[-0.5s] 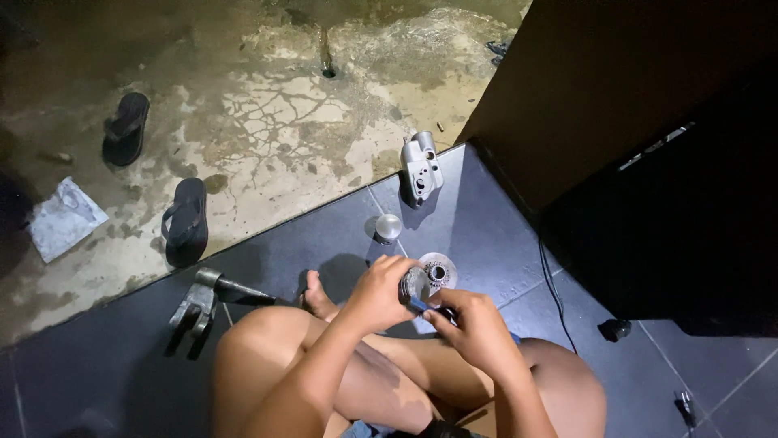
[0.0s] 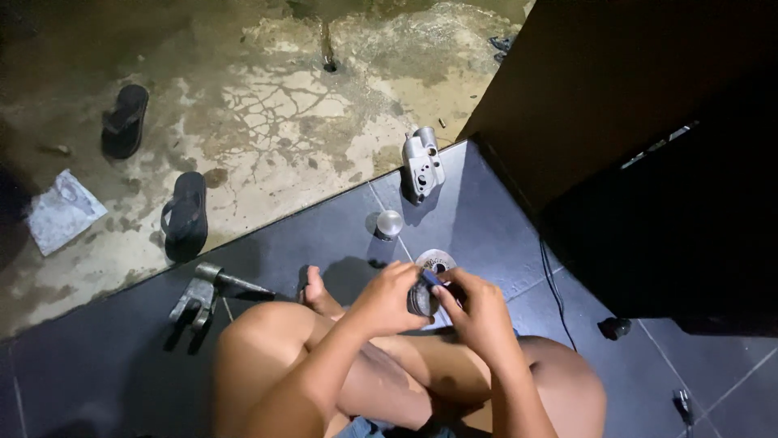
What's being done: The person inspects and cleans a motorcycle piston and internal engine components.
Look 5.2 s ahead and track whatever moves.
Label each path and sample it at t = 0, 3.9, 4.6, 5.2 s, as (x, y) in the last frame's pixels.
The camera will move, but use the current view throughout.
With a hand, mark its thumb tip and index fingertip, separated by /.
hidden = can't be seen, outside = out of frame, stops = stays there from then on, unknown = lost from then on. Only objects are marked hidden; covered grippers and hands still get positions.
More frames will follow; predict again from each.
worn metal piston: (421, 298) (405, 286) stops
blue-handled wire brush: (442, 287) (408, 308) (430, 297) (444, 285)
left hand: (429, 318)/(426, 276) (400, 278)/(411, 253) (409, 278)/(412, 261) (396, 269)/(410, 260)

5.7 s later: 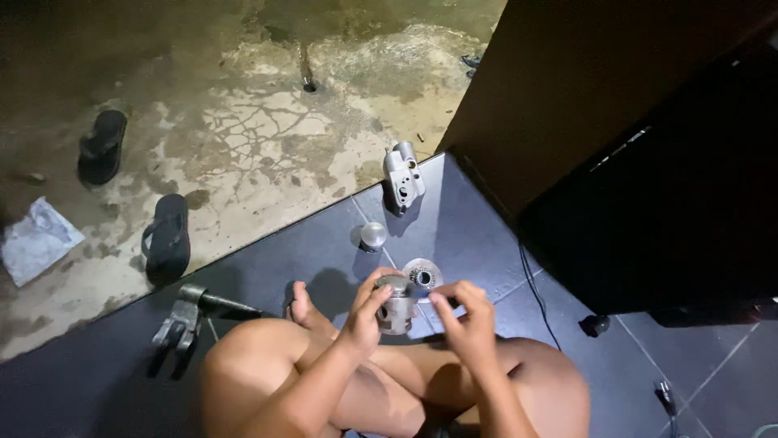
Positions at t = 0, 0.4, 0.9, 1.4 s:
blue-handled wire brush: (435, 297) (433, 304) (436, 310) (427, 315)
right hand: (430, 300)/(434, 297) (428, 305)/(433, 303) (430, 311)/(434, 308) (428, 315)/(431, 312)

